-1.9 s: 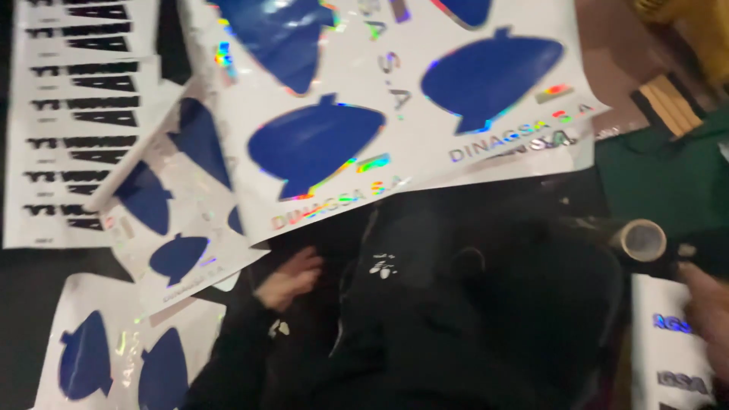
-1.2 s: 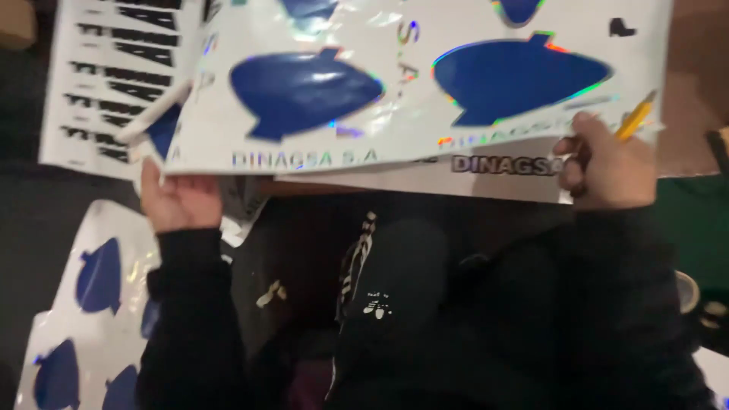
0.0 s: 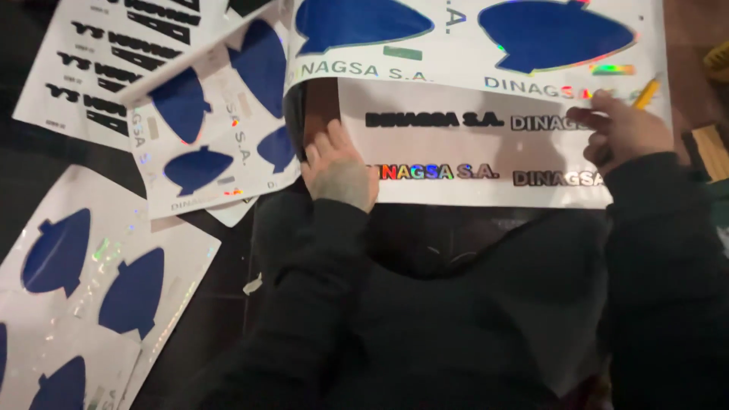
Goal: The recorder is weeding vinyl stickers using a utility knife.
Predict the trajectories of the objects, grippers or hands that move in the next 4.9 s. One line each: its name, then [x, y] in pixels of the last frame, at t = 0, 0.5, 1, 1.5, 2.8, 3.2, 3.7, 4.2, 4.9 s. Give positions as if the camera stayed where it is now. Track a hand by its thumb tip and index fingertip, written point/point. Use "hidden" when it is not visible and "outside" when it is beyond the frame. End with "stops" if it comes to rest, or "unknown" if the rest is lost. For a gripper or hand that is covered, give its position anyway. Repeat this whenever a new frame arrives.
yellow utility knife: [647, 95] [573, 96] [634, 83] [604, 97] [588, 123] [571, 116] [572, 119] [572, 130] [566, 135]
large sheet with blue shapes and holographic lettering: [461, 34] [407, 41] stops
left hand: [368, 171]/[338, 132] [468, 212]/[456, 148] [454, 173]/[442, 116] [535, 191]/[533, 124] [531, 198]/[527, 127] [531, 193]/[525, 124] [528, 199]/[525, 127] [534, 194]/[527, 123] [532, 200]/[526, 128]
right hand: [609, 94]/[600, 99] [540, 110]/[542, 127] [631, 114]/[621, 99] [616, 122]/[603, 97] [597, 137]/[577, 128] [574, 117]/[560, 107] [581, 126]/[575, 115] [551, 120]/[569, 124] [545, 125]/[570, 132]

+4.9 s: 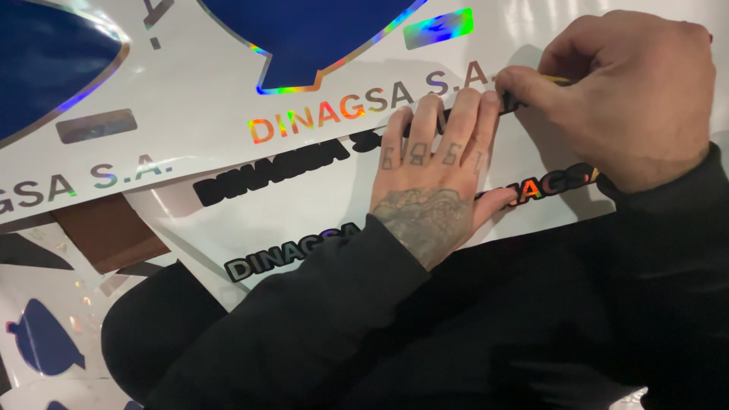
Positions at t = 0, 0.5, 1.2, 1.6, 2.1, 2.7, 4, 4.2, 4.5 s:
yellow utility knife: [551, 81] [606, 68] [526, 109] [466, 109] [446, 115] [448, 114] [565, 27] [577, 41] [533, 111]
holographic vinyl letter A: [476, 75] [476, 75] [476, 75] [476, 75] [476, 75] [476, 75] [485, 35] [488, 53] [458, 112]
tiny holographic vinyl dot: [494, 80] [484, 92] [468, 112] [419, 109] [406, 108] [404, 106] hidden hidden [404, 125]
left hand: [515, 192]/[485, 93] [540, 252]/[541, 188] [458, 251]/[442, 162] [406, 248]/[409, 155] [434, 219]/[401, 130] [441, 207]/[401, 114] [504, 187]/[480, 82] [502, 191]/[480, 89] [473, 258]/[442, 157]
right hand: [517, 69]/[557, 73] [566, 68]/[595, 85] [534, 121]/[522, 99] [479, 121]/[472, 92] [459, 126]/[455, 100] [459, 122]/[451, 96] [508, 35]/[550, 16] [522, 49]/[560, 47] [517, 122]/[521, 88]

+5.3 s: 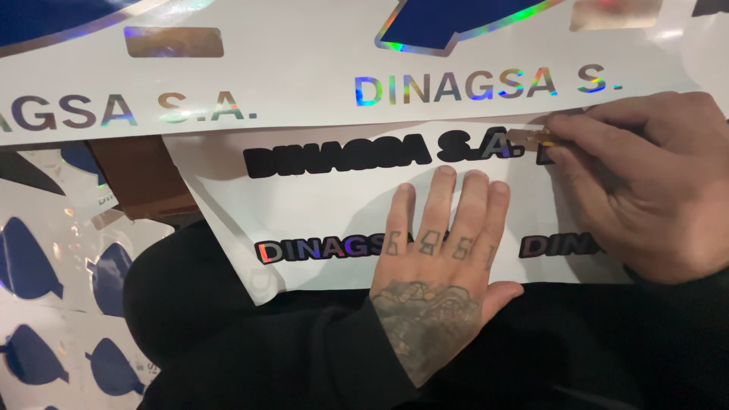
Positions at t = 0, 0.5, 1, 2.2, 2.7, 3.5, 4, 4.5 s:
yellow utility knife: [544, 138] [545, 138] [681, 166] [694, 103] [687, 111] [525, 190] stops
holographic vinyl letter A: [497, 143] [497, 144] hidden hidden hidden [505, 173] stops
tiny holographic vinyl dot: [617, 87] [617, 87] [617, 87] [617, 87] [628, 113] [484, 200] stops
left hand: [522, 289]/[501, 184] [532, 272]/[504, 161] [562, 260]/[508, 144] [548, 225]/[536, 122] [549, 228]/[540, 123] [495, 297]/[474, 203] [497, 291]/[478, 201] [497, 290]/[478, 201]
right hand: [556, 144]/[556, 122] [559, 145]/[555, 125] [636, 168]/[638, 140] [635, 90]/[679, 95] [633, 87]/[688, 94] [535, 200]/[538, 172] stops

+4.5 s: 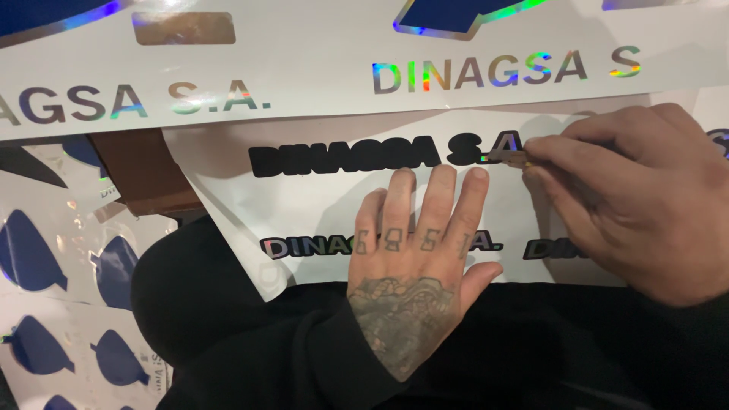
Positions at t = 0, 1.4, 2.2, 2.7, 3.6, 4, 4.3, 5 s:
yellow utility knife: [527, 162] [681, 59] [718, 49] [688, 53] [675, 57] [658, 67] [678, 72] [670, 113]
holographic vinyl letter S: [624, 61] [624, 61] [624, 61] [624, 61] [624, 61] [599, 83] [595, 89] [611, 121]
left hand: [499, 264]/[480, 169] [525, 213]/[500, 105] [525, 213]/[507, 107] [540, 205]/[527, 99] [560, 192]/[569, 89] [558, 192]/[565, 92] [556, 194]/[562, 93] [527, 238]/[489, 125]
right hand: [542, 174]/[537, 144] [638, 49]/[662, 37] [671, 43]/[690, 36] [656, 46]/[655, 42] [619, 42]/[641, 36] [616, 57]/[648, 47] [623, 72]/[656, 58] [623, 123]/[649, 90]

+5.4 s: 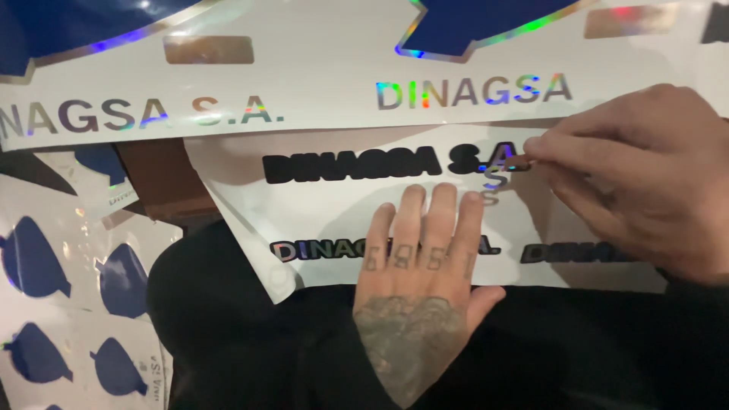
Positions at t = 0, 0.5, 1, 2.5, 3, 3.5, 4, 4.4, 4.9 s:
yellow utility knife: [535, 163] [516, 155] [518, 155] [635, 87] [622, 82] [630, 89] [521, 160] [504, 160] [497, 158]
holographic vinyl letter S: [496, 180] [474, 165] [474, 164] hidden hidden hidden [499, 181] stops
holographic vinyl letter A: [557, 88] [557, 88] [557, 88] [557, 88] [557, 88] [557, 96] [471, 173] [458, 170] [450, 170]
left hand: [500, 293]/[472, 192] [489, 293]/[479, 196] [491, 297]/[481, 195] [531, 214]/[509, 115] [526, 207]/[510, 108] [533, 211]/[510, 118] [474, 278]/[435, 189] [476, 287]/[449, 191] [492, 281]/[455, 177]
right hand: [554, 168]/[538, 147] [531, 153]/[520, 142] [528, 154]/[519, 143] [607, 83]/[618, 65] [587, 65]/[606, 57] [582, 70]/[621, 67] [535, 176]/[523, 150] [524, 178]/[516, 152] [522, 177]/[510, 154]

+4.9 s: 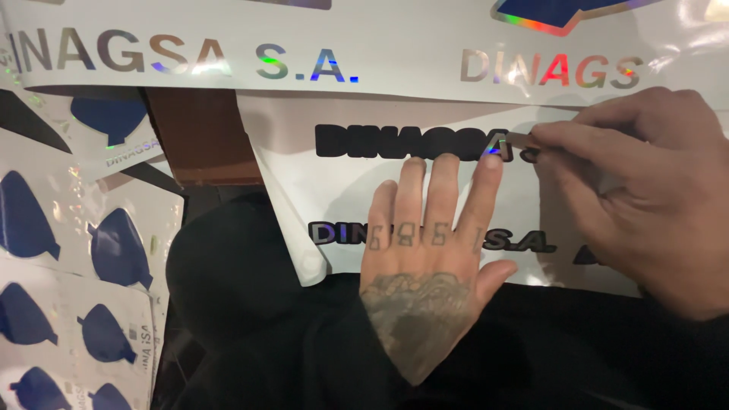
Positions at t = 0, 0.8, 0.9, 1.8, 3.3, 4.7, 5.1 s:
yellow utility knife: [531, 140] [686, 93] [677, 88] [682, 91] [538, 150] [521, 146] [535, 151]
holographic vinyl letter A: [496, 146] [511, 167] [522, 169] stops
holographic vinyl letter S: [625, 74] [625, 74] [625, 74] [625, 74] [500, 168] [490, 158] [490, 164]
left hand: [512, 269]/[489, 156] [537, 238]/[494, 145] [532, 237]/[515, 145] [519, 238]/[502, 132] [506, 294]/[486, 197] [523, 258]/[484, 156] [521, 249]/[476, 150]
right hand: [556, 162]/[547, 135] [665, 83]/[677, 61] [650, 75]/[658, 63] [633, 84]/[671, 71] [546, 155]/[541, 141] [539, 155]/[527, 135] [564, 151]/[558, 146]

